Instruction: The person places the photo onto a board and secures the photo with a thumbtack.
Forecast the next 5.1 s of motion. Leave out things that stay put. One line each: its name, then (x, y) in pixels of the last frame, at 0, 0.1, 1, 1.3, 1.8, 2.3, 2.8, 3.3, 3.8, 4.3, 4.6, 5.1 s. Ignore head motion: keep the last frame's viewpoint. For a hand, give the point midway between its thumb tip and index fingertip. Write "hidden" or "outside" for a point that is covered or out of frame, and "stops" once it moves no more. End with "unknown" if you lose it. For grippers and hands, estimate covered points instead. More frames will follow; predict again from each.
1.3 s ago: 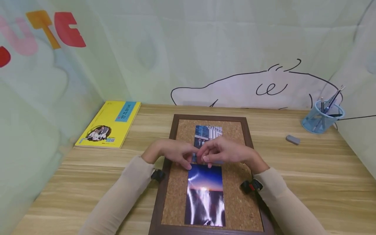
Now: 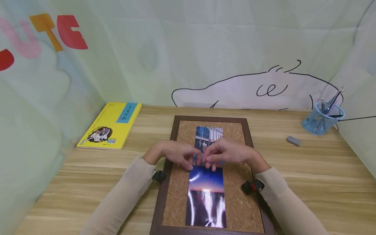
small metal thumbtack: (205, 162) (207, 164) (209, 168) stops
right hand: (198, 161) (199, 163) (202, 167) stops

